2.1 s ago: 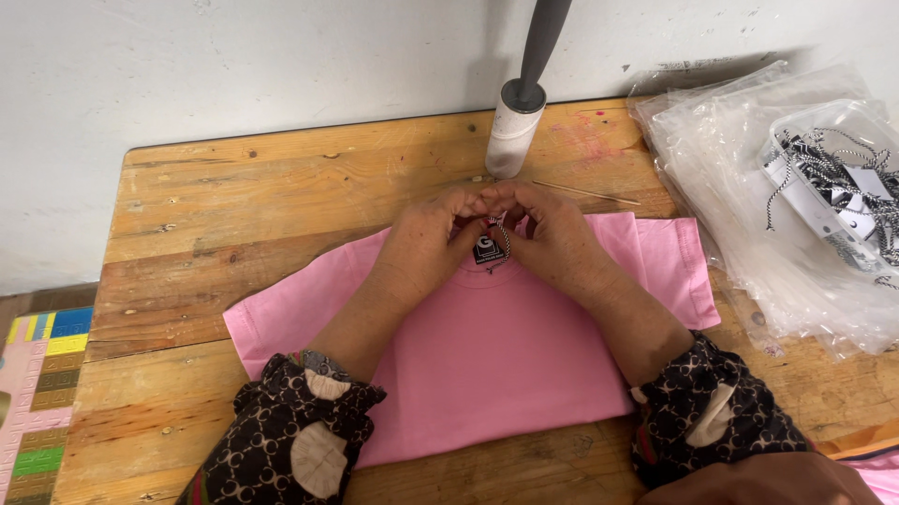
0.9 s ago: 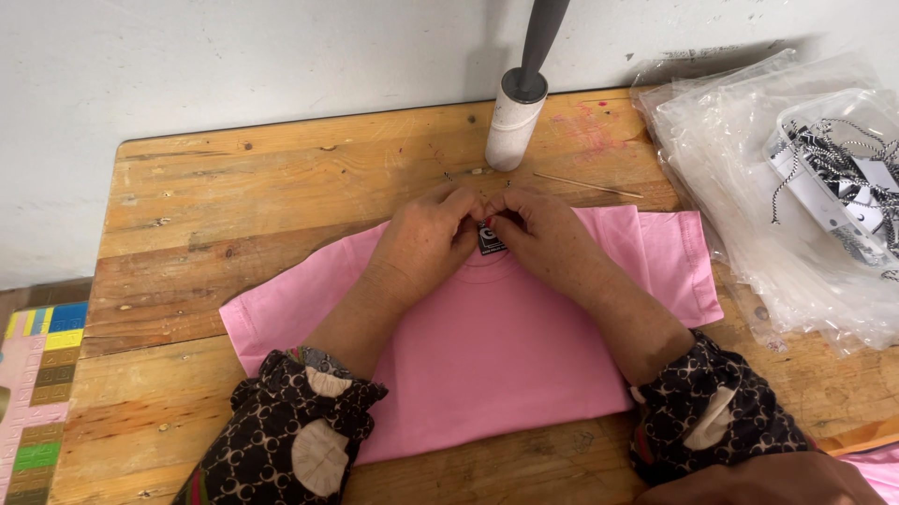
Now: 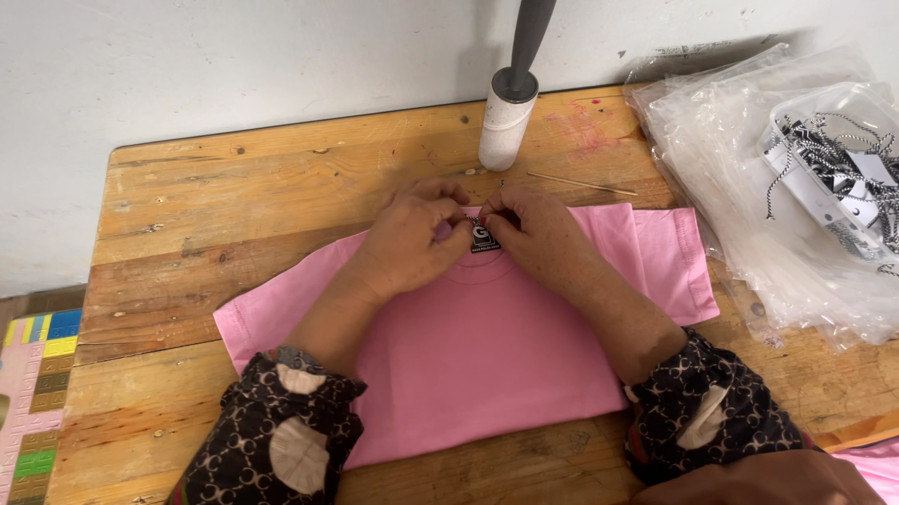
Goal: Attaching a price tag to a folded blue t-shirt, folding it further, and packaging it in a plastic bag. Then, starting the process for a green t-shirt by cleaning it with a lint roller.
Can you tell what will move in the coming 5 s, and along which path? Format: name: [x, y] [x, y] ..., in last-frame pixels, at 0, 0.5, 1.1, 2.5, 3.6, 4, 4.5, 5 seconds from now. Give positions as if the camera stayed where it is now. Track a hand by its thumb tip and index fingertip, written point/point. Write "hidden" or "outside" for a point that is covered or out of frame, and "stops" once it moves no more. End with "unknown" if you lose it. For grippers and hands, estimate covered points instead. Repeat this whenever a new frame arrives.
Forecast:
left hand: [473, 225]/[464, 231] [424, 195]/[408, 200] [388, 167]/[370, 158] [477, 221]/[477, 210] [470, 226]/[459, 208] [469, 224]/[469, 217] [473, 226]/[466, 219] [449, 225]/[440, 223]
right hand: [487, 217]/[482, 219] [501, 219]/[492, 218] [504, 223]/[497, 226] [506, 192]/[490, 167] [481, 216]/[474, 210] [485, 218]/[480, 219] [486, 219]/[482, 221] [510, 213]/[508, 188]

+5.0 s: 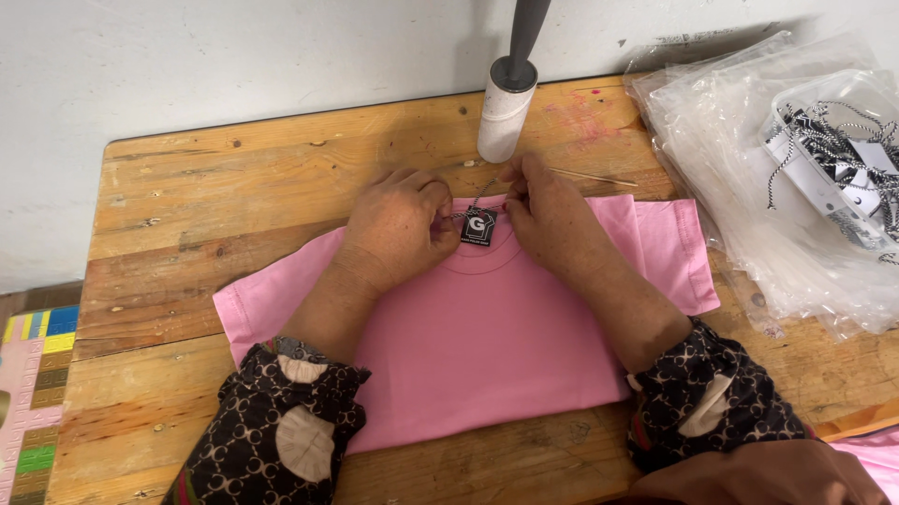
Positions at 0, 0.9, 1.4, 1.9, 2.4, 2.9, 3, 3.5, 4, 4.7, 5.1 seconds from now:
pink t-shirt: [478, 325] [478, 325] [478, 325] [478, 325] [475, 308] [539, 298] [548, 286] [456, 272] [465, 280] [386, 25] [464, 278]
black hang tag with string: [478, 226] [474, 224] [474, 223] [473, 221] [473, 223] [468, 218] [458, 211] hidden hidden [166, 106] hidden
left hand: [448, 218]/[439, 217] [463, 219]/[450, 209] [463, 220]/[449, 212] [474, 222]/[457, 208] [598, 213]/[603, 192] [595, 86]/[590, 100] [586, 63]/[590, 75] outside outside outside [312, 424]/[322, 393]
right hand: [510, 206]/[508, 180] [567, 251]/[558, 238] unknown

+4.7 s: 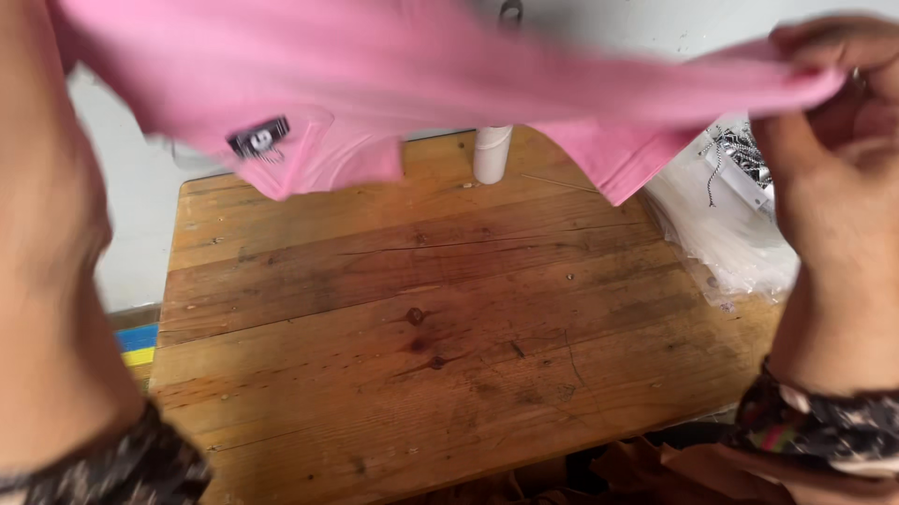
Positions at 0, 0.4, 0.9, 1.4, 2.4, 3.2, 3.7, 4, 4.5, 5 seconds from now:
pink t-shirt: [407, 77] [468, 268] [468, 276] [474, 254] [465, 263] [459, 257] [452, 260] [448, 260] [449, 266] [467, 271]
thin wooden stick: [556, 182] hidden hidden hidden hidden hidden hidden hidden hidden [605, 188]
left hand: outside [352, 373]/[358, 352] [359, 350]/[352, 345] [407, 292]/[412, 258] [381, 335]/[379, 296] [330, 292]/[345, 277] [323, 342]/[345, 344] [336, 357]/[343, 362] [400, 304]/[406, 263] [366, 182]/[345, 184]
right hand: [751, 85]/[793, 53] [636, 316]/[625, 305] [678, 334]/[655, 321] [633, 265]/[637, 232] [565, 342]/[553, 289] [431, 295]/[419, 271] [439, 334]/[424, 342] [441, 331]/[424, 342] [508, 220]/[500, 222] [535, 183]/[527, 161]

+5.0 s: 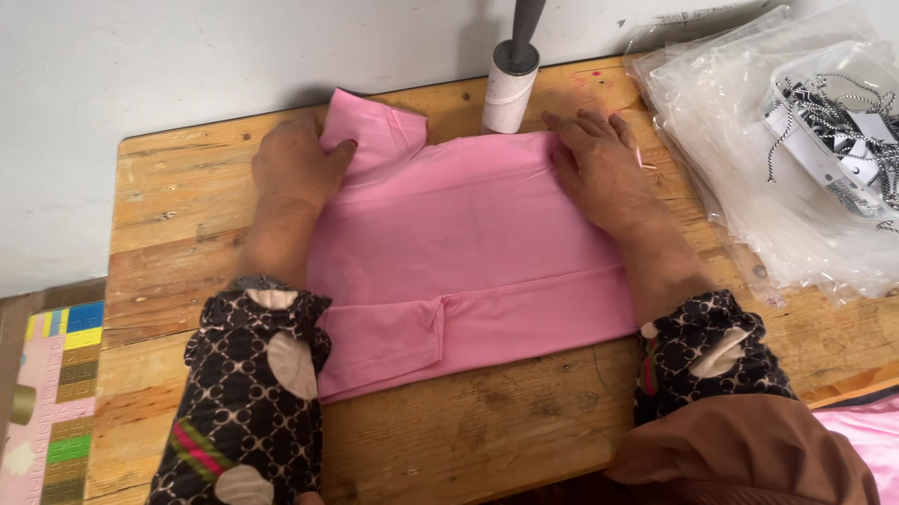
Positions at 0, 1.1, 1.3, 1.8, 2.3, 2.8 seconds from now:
pink t-shirt: [471, 252] [476, 280] [473, 280] [463, 282] [477, 280] [473, 280]
thin wooden stick: [638, 156] [597, 119] stops
left hand: [349, 143]/[324, 144] [296, 228]/[298, 211] [305, 230]/[311, 209] [397, 274]/[400, 231] [368, 258]/[388, 227] [298, 237]/[359, 228]
right hand: [555, 147]/[545, 119] [620, 173]/[622, 177] [598, 167]/[603, 142] [580, 176]/[590, 179] [434, 311]/[413, 303] [435, 224]/[420, 227]

